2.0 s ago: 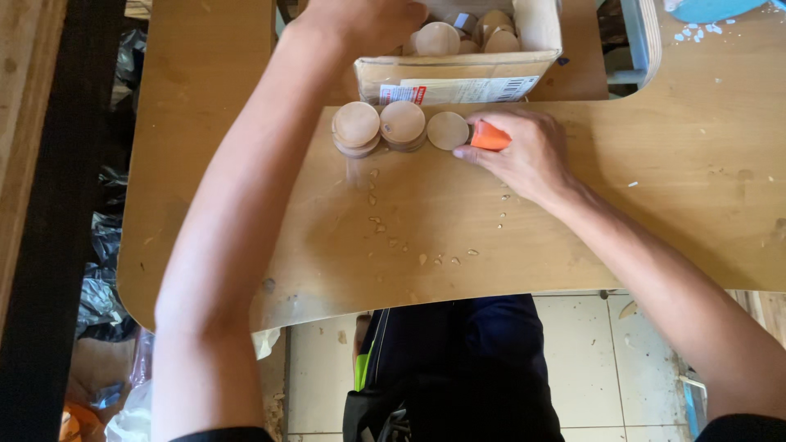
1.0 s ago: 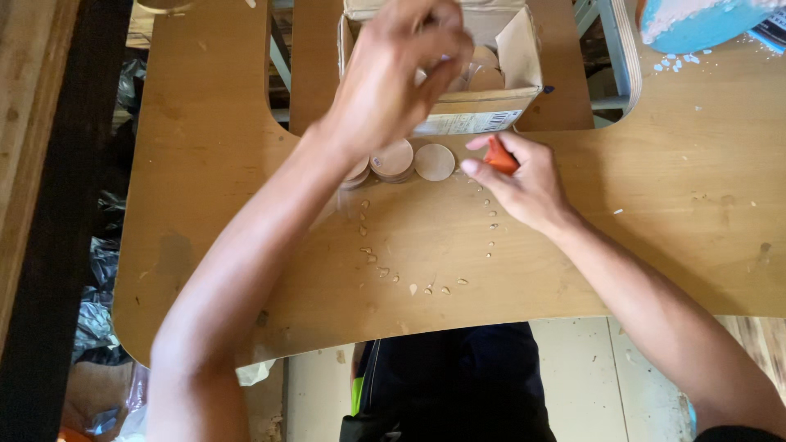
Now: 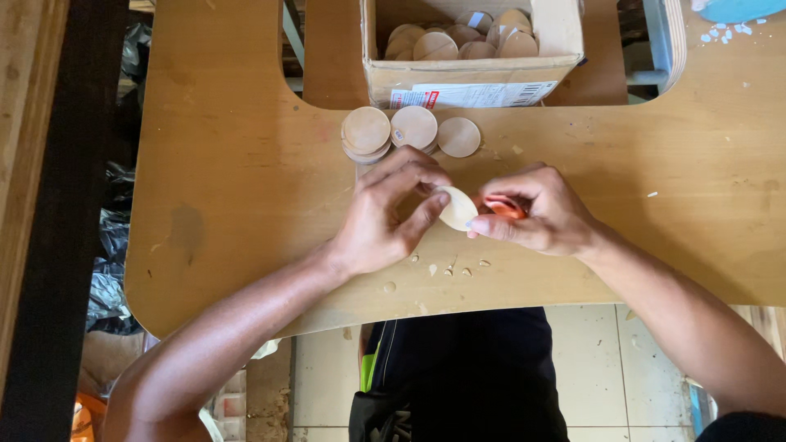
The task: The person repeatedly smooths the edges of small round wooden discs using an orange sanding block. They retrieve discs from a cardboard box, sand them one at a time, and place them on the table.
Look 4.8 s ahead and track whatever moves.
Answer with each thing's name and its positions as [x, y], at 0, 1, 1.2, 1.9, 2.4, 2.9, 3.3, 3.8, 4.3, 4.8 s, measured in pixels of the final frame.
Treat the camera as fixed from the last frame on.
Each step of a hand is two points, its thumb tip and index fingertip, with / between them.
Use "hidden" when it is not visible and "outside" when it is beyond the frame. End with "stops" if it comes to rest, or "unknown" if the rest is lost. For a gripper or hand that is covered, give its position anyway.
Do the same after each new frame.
orange sanding block: [502, 207] [499, 183] [514, 178] [505, 160] [475, 182] [472, 185] [470, 195] [470, 195] [465, 206] [474, 186]
round wooden disc: [456, 207] [454, 174] [452, 171] [454, 185] [446, 173] stops
left hand: [445, 193]/[450, 184] [449, 195]/[448, 213] [439, 188]/[442, 208] [439, 188]/[442, 215] [432, 176]/[442, 205] [428, 178]/[437, 201] [428, 179]/[440, 207] [424, 175]/[434, 204] [423, 176]/[435, 204] [432, 183]/[447, 208]
right hand: [473, 227]/[480, 230] [473, 182]/[477, 188] [489, 179]/[494, 159] [489, 165]/[478, 143] [474, 188]/[461, 172] [475, 196]/[449, 176] [465, 206]/[450, 190] [461, 204]/[450, 190] [460, 211]/[454, 197] [470, 190]/[464, 178]

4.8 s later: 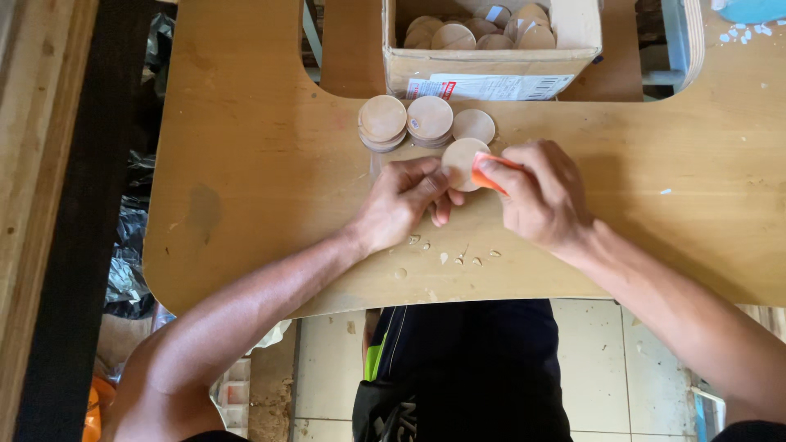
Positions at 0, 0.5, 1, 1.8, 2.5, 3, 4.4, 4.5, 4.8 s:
orange sanding block: [490, 172] [493, 162] [502, 152] [485, 166] [478, 155] [485, 158] [484, 149] [482, 155] [471, 161]
round wooden disc: [464, 163] [464, 160] [469, 167] [462, 159] [470, 178] [470, 175] [461, 164] [459, 163] [458, 147]
right hand: [486, 176]/[480, 164] [494, 159]/[483, 148] [504, 147]/[503, 133] [476, 181]/[467, 168] [481, 169]/[475, 160] [478, 170]/[472, 165] [469, 142]/[471, 136] [467, 150]/[466, 143] [453, 154]/[452, 149]

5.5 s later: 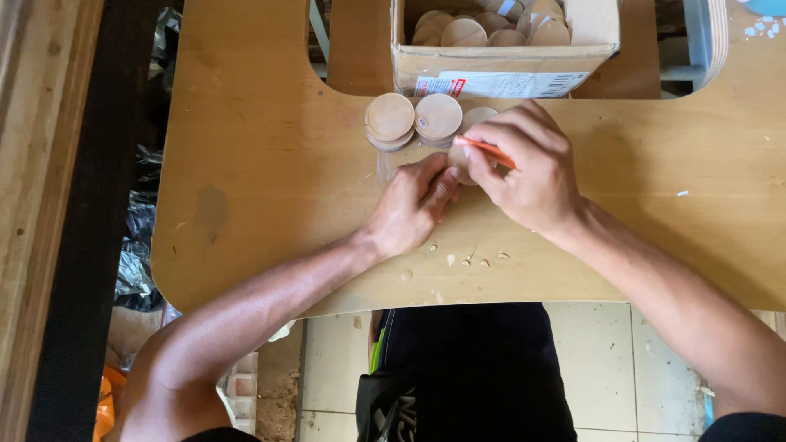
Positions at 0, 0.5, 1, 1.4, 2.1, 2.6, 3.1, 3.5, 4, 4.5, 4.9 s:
orange sanding block: [485, 149] [487, 146] [472, 149] [453, 172] [490, 155] [479, 163] [468, 144] [462, 149] [458, 156] [467, 143] [463, 150]
right hand: [466, 145]/[464, 140] [470, 142]/[469, 137] [475, 150]/[473, 144] [463, 170]/[461, 162] [483, 161]/[472, 159] [476, 167]/[461, 159] [478, 158]/[467, 152] [476, 160]/[466, 155] [476, 162]/[465, 160] [488, 152]/[472, 150] [481, 160]/[465, 158]

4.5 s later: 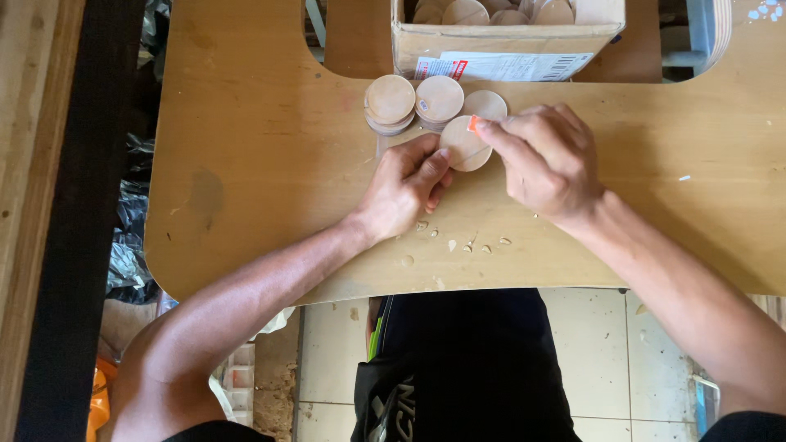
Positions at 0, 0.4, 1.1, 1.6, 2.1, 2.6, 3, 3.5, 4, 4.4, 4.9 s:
orange sanding block: [474, 124] [470, 132] [468, 124] [476, 164] [500, 142] [475, 136] [463, 126] [475, 117] [465, 114] [470, 119] [469, 130]
round wooden disc: [465, 144] [464, 144] [458, 128] [460, 127] [458, 128] [457, 127] [452, 127] [451, 125] [443, 115] [445, 123] [445, 123]
left hand: [446, 154]/[454, 180] [447, 151]/[454, 178] [448, 140]/[460, 158] [445, 142]/[455, 159] [447, 142]/[457, 164] [447, 141]/[457, 164] [443, 137]/[453, 162] [442, 137]/[455, 161] [437, 133]/[452, 150] [437, 138]/[446, 157] [436, 142]/[447, 158]
right hand: [495, 134]/[479, 131] [489, 142]/[472, 139] [488, 140]/[471, 122] [485, 161]/[463, 153] [504, 143]/[497, 131] [487, 143]/[488, 136] [480, 149]/[462, 132] [480, 146]/[469, 122] [469, 148]/[461, 125] [472, 154]/[460, 132] [476, 157]/[463, 135]

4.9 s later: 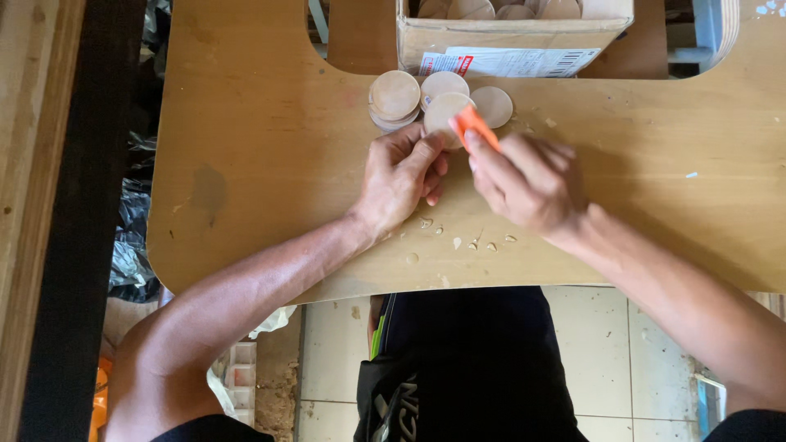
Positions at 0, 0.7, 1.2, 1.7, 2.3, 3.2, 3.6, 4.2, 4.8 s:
orange sanding block: [474, 126] [477, 115] [477, 139] [482, 131] [483, 148] [475, 154] [468, 145] [475, 148] [483, 139]
round wooden disc: [450, 119] [454, 123] [455, 121] [454, 117] [461, 119] [463, 126] [459, 123] [461, 130] [456, 144]
right hand: [481, 154]/[469, 131] [488, 148]/[474, 128] [494, 164]/[477, 147] [495, 161]/[481, 146] [480, 165]/[465, 148] [477, 161]/[476, 163] [477, 150]/[472, 148] [485, 155]/[473, 148] [485, 158]/[474, 152]

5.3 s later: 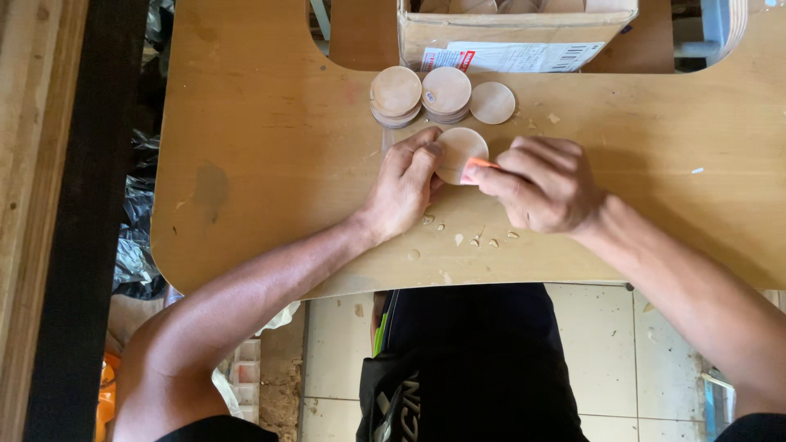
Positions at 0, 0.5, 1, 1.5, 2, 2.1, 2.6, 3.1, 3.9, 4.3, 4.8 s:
orange sanding block: [476, 168] [491, 136] [483, 168] [488, 155] [485, 157] [491, 145] [480, 172] [489, 160] [473, 153] [474, 156] [472, 165]
round wooden disc: [461, 155] [459, 154] [459, 156] [463, 167] [466, 167] [467, 166] [469, 172] [469, 165] [473, 174] [476, 179] [476, 195]
left hand: [439, 147]/[446, 168] [437, 147]/[442, 167] [440, 148]/[443, 168] [447, 157]/[449, 178] [451, 155]/[450, 177] [449, 153]/[450, 176] [453, 159]/[452, 181] [452, 152]/[452, 177] [459, 156]/[455, 181] [466, 157]/[459, 182] [469, 173]/[457, 196]
right hand: [487, 175]/[475, 172] [498, 162]/[481, 153] [495, 182]/[482, 174] [502, 179]/[486, 169] [500, 173]/[486, 165] [502, 169]/[488, 159] [497, 185]/[479, 177] [494, 172]/[479, 168] [493, 163]/[476, 160] [493, 162]/[473, 159] [492, 169]/[476, 169]

